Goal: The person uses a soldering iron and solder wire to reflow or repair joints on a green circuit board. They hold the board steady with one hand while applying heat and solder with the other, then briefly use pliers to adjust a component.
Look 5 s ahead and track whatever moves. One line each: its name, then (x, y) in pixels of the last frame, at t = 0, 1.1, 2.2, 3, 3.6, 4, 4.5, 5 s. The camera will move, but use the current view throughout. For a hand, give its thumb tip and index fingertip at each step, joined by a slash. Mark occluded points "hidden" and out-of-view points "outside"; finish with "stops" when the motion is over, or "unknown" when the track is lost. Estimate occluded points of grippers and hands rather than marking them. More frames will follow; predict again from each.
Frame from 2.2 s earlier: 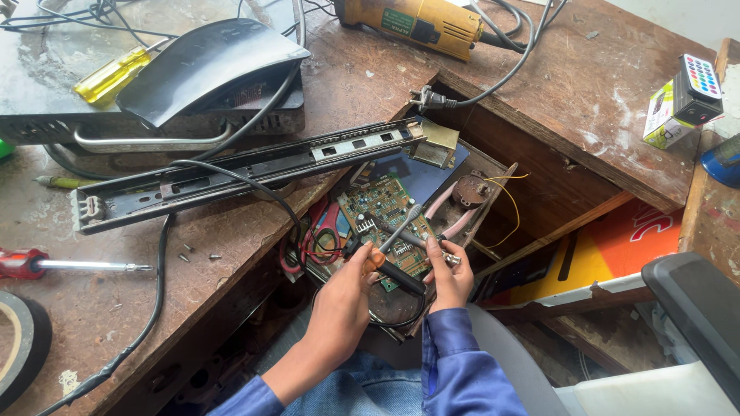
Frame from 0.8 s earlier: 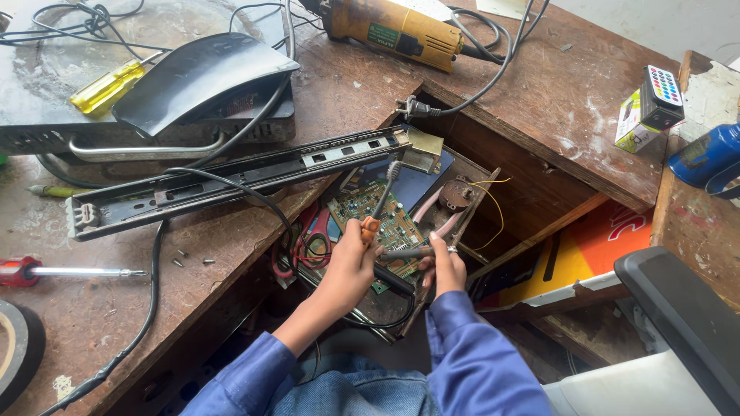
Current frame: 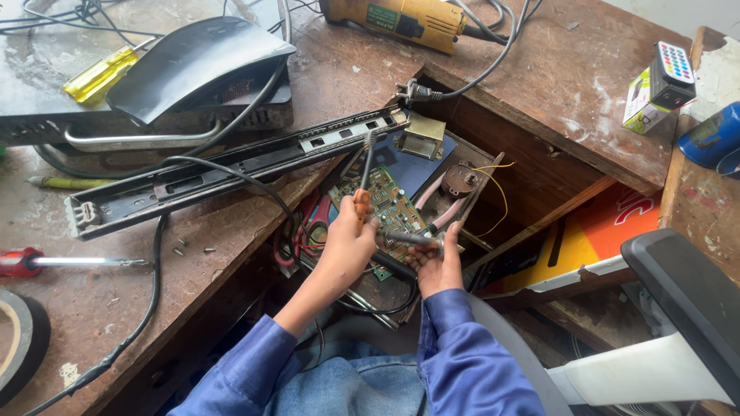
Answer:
small wire brush with orange handle: (364, 188) (360, 190) (350, 189) (372, 244) (368, 249) (369, 245) (394, 260) (373, 249)
left hand: (375, 219)/(369, 210) (372, 222)/(369, 205) (352, 215)/(349, 203) (372, 258)/(365, 250) (360, 260)/(372, 237) (361, 253)/(364, 235) (370, 292)/(393, 254) (350, 283)/(372, 244)
right hand: (461, 226)/(430, 242) (453, 248)/(439, 235) (422, 256)/(427, 236) (418, 252)/(427, 234) (420, 254)/(428, 236) (421, 253)/(430, 236) (422, 252)/(431, 235) (416, 258)/(425, 239)

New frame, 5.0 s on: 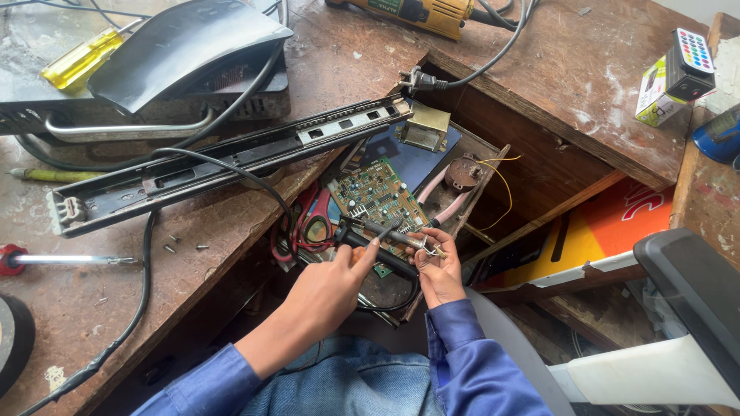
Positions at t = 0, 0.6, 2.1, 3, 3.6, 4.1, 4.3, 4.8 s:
gray metal soldering iron barrel: (395, 236) (398, 225) (399, 224) (398, 224) (402, 225) stops
right hand: (417, 251)/(426, 232) (421, 250)/(434, 231) (421, 246)/(432, 229) (429, 239)/(430, 232) (419, 246)/(431, 223) (425, 239)/(432, 223) (430, 235)/(433, 225) (429, 228)/(430, 222)

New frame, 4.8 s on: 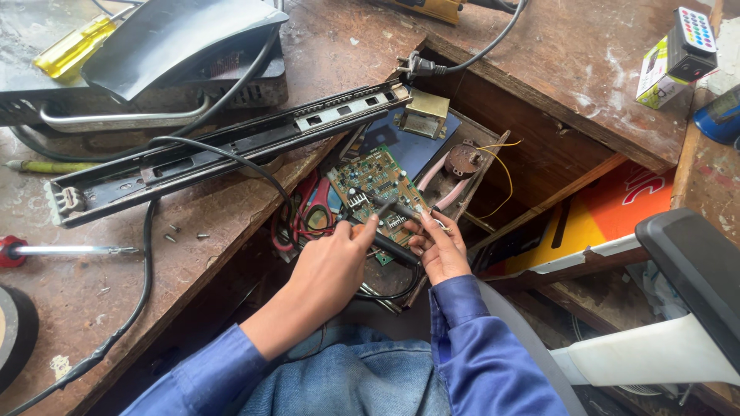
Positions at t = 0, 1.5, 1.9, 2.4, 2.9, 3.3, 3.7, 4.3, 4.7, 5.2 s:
small wire brush with orange handle: (372, 220) (385, 226) (375, 211) (389, 223) (392, 221) (388, 220) (388, 221) (377, 222) (379, 221) (399, 240)
left hand: (358, 254)/(371, 215) (368, 265)/(381, 220) (364, 253)/(372, 209) (374, 261)/(385, 220) (378, 260)/(386, 218) (375, 260)/(383, 216) (375, 261)/(384, 219) (365, 261)/(375, 219) (369, 259)/(377, 222) (378, 276)/(397, 233)
right hand: (429, 217)/(430, 211) (439, 213)/(428, 219) (440, 214)/(429, 221) stops

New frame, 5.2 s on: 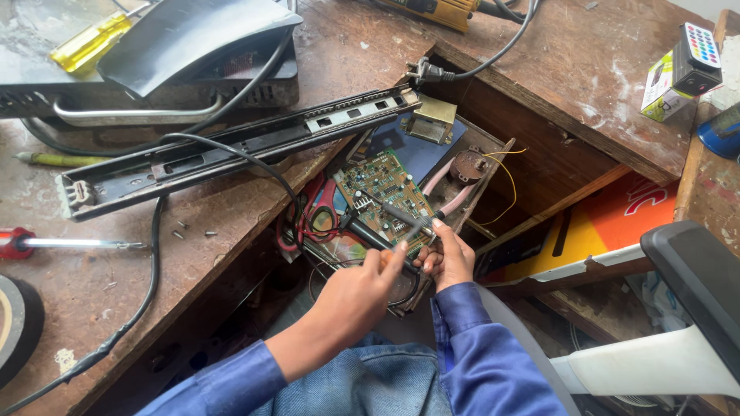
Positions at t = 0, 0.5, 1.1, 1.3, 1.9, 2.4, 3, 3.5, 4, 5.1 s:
small wire brush with orange handle: (401, 244) (379, 224) (374, 216) (395, 236) (392, 225) (397, 214) (400, 206) (399, 208) (397, 213) (387, 235)
left hand: (379, 279)/(399, 237) (366, 263)/(376, 225) (363, 252)/(372, 216) (374, 273)/(391, 232) (370, 260)/(385, 218) (367, 259)/(395, 206) (374, 246)/(399, 199) (370, 238)/(397, 201) (369, 244)/(394, 208) (381, 255)/(385, 230)
right hand: (439, 223)/(427, 231) (434, 220)/(426, 215) (435, 222)/(424, 218) (435, 222)/(424, 219) (433, 223)/(419, 225) (431, 221)/(418, 217) (419, 236)/(423, 214) (411, 241)/(426, 220) (415, 234)/(421, 223) (437, 234)/(436, 223)

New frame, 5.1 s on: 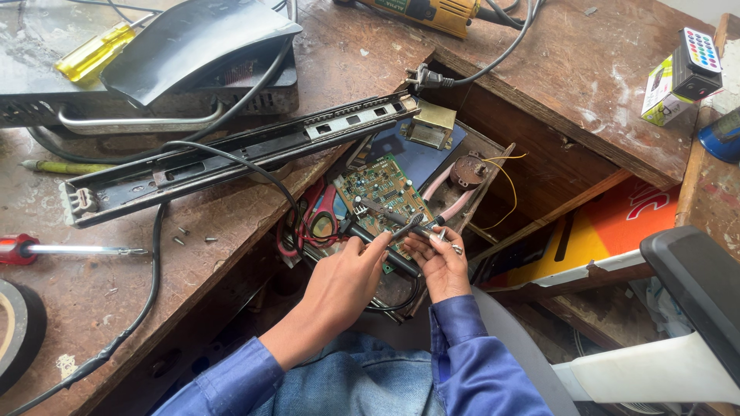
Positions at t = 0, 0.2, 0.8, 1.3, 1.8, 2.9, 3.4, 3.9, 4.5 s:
small wire brush with orange handle: (387, 239) (387, 238) (378, 232) (392, 241) (374, 229) (395, 236) (397, 239) (376, 227) (381, 235)
left hand: (382, 260)/(386, 234) (382, 261)/(385, 235) (377, 248)/(375, 239) (384, 256)/(385, 245) (371, 242)/(372, 232) (385, 255)/(394, 229) (388, 257)/(392, 240) (375, 246)/(374, 230) (374, 256)/(381, 231)

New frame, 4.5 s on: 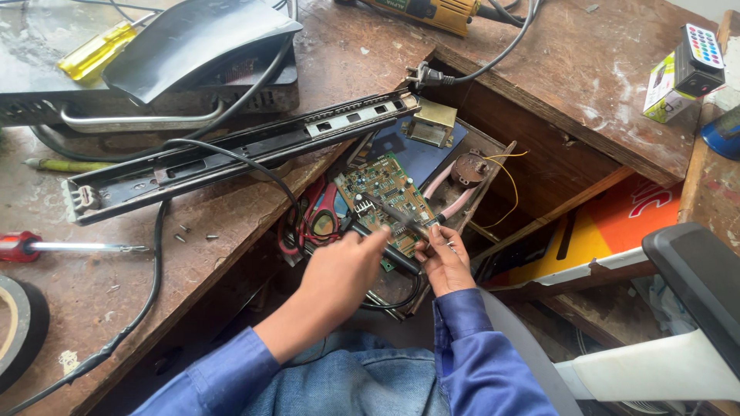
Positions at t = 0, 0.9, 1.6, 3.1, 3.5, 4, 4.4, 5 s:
small wire brush with orange handle: (383, 233) (376, 229) (393, 239) (379, 232) (367, 228) (378, 240) (370, 233) (380, 234)
left hand: (376, 255)/(382, 230) (371, 249)/(373, 228) (385, 260)/(389, 235) (377, 251)/(377, 230) (363, 246)/(367, 230) (375, 256)/(378, 240) (369, 248)/(370, 233) (377, 245)/(381, 236)
right hand: (437, 232)/(435, 229) (438, 227)/(421, 224) (445, 224)/(424, 229) (439, 227)/(423, 232) (439, 226)/(421, 232) (437, 227)/(422, 232) (437, 229)/(423, 234) (437, 230)/(427, 231)

